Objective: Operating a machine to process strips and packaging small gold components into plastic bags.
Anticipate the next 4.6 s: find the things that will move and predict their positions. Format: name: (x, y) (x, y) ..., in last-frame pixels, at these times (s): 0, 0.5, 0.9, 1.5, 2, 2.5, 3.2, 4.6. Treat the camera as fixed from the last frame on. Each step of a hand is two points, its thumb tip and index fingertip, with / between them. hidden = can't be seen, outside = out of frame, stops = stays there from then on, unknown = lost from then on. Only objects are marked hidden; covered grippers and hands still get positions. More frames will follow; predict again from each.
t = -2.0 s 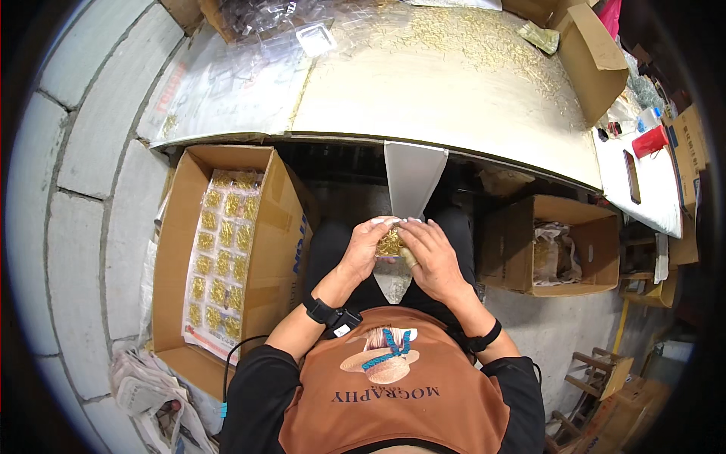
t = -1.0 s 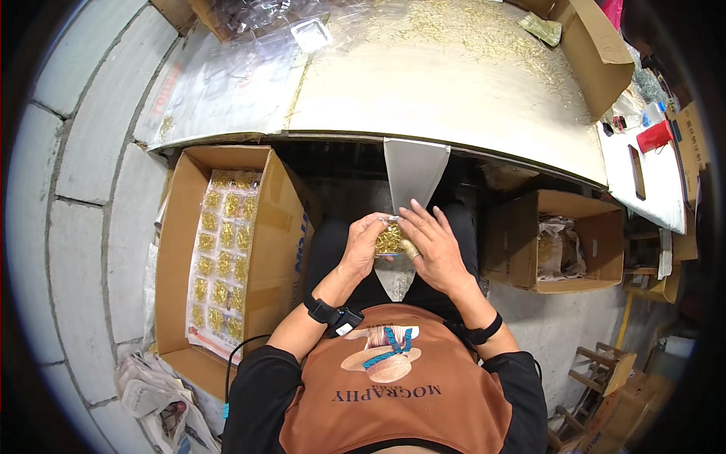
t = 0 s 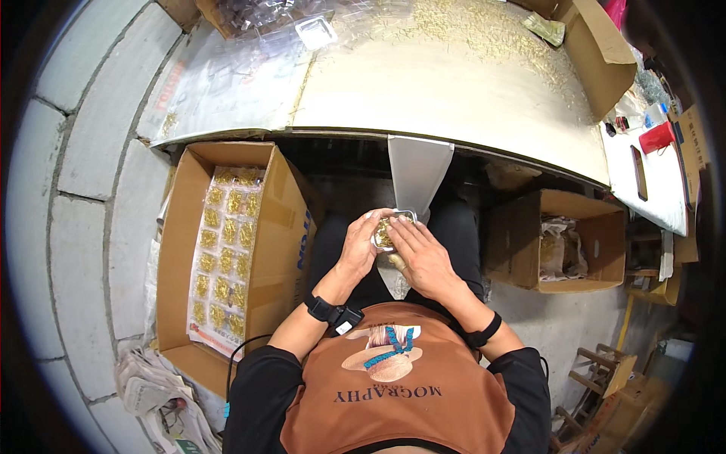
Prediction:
small clear plastic tray of gold components: (391, 232) (397, 223) (396, 225) hidden hidden (398, 225) (389, 221) (369, 226)
left hand: (378, 214)/(393, 211) (387, 225)/(396, 206) (383, 218)/(393, 207) (351, 200)/(394, 198) (357, 200)/(398, 198) (379, 208)/(398, 200) (372, 208)/(386, 199) (356, 207)/(367, 204)
right hand: (395, 256)/(393, 226) (418, 245)/(412, 220) (413, 245)/(409, 220) (380, 205)/(387, 171) (370, 206)/(375, 170) (390, 247)/(401, 195) (394, 249)/(391, 211) (379, 252)/(370, 220)

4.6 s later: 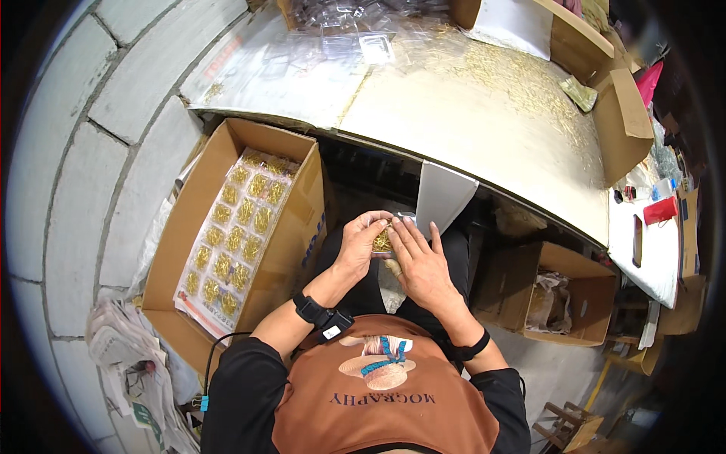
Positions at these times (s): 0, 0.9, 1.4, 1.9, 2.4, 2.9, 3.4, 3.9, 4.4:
small clear plastic tray of gold components: (388, 237) (389, 239) (397, 235) (397, 234) (399, 237) (398, 238) (402, 238) (359, 217) (297, 214)
left hand: (380, 217)/(390, 217) (382, 222)/(393, 220) (392, 221)/(402, 218) (388, 219)/(400, 219) (378, 215)/(400, 221) (371, 215)/(400, 221) (378, 216)/(403, 220) (329, 196)/(354, 202) (277, 205)/(292, 198)
right hand: (392, 263)/(392, 232) (399, 265)/(397, 238) (404, 269)/(403, 238) (402, 264)/(401, 231) (401, 265)/(403, 235) (391, 268)/(389, 234) (394, 266)/(393, 229) (427, 248)/(431, 216) (410, 260)/(405, 233)

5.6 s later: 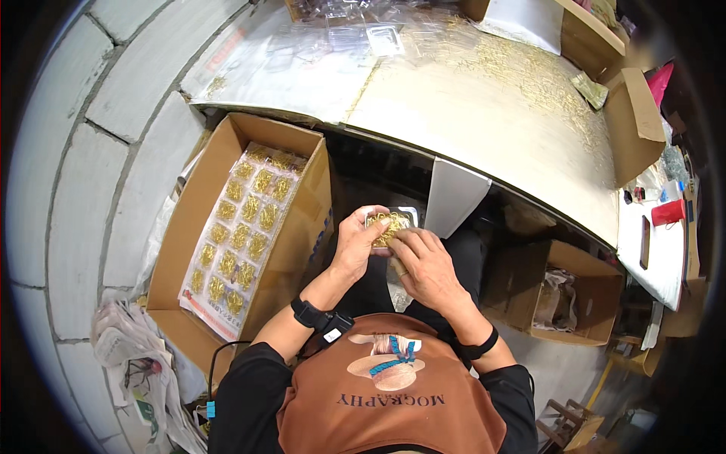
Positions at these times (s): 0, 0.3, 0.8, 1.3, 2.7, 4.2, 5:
small clear plastic tray of gold components: (391, 229) (400, 234) (406, 242) (402, 240) (239, 334) hidden hidden
left hand: (387, 220)/(389, 214) (396, 223)/(400, 219) (403, 231)/(406, 225) (392, 224)/(400, 221) (227, 330)/(230, 325) (396, 290)/(409, 274) (404, 272)/(410, 248)
right hand: (399, 264)/(393, 243) (406, 269)/(402, 246) (407, 272)/(410, 252) (413, 261)/(418, 231) (397, 226)/(415, 235) (381, 279)/(374, 264) (396, 252)/(401, 229)

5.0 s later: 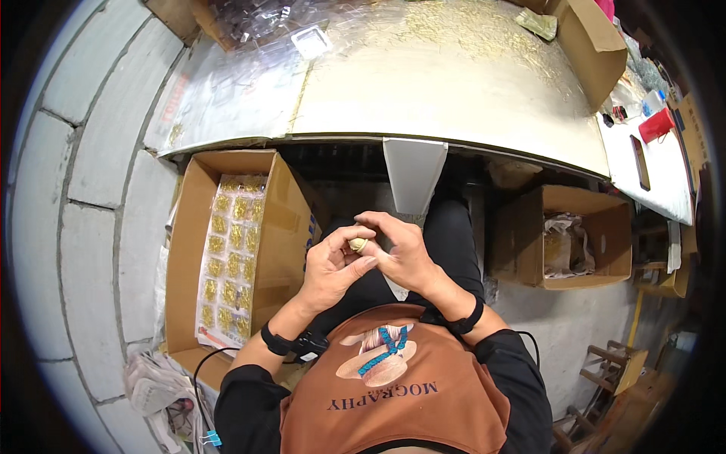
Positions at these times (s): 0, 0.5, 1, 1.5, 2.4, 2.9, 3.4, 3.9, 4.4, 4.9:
left hand: (372, 261)/(373, 235) (373, 256)/(373, 226) (378, 255)/(382, 239) (372, 239)/(378, 230) (367, 236)/(353, 220) (362, 242)/(367, 234) (360, 249)/(365, 240) (357, 246)/(358, 240) (366, 246)/(366, 241) (362, 249)/(363, 246)
right hand: (362, 243)/(360, 219) (364, 239)/(352, 228) (362, 237)/(349, 223) (357, 230)/(355, 214) (366, 221)/(373, 193) (369, 235)/(367, 199) (370, 240)/(360, 213) (365, 236)/(363, 209) (368, 228)/(365, 204) (362, 229)/(367, 202)

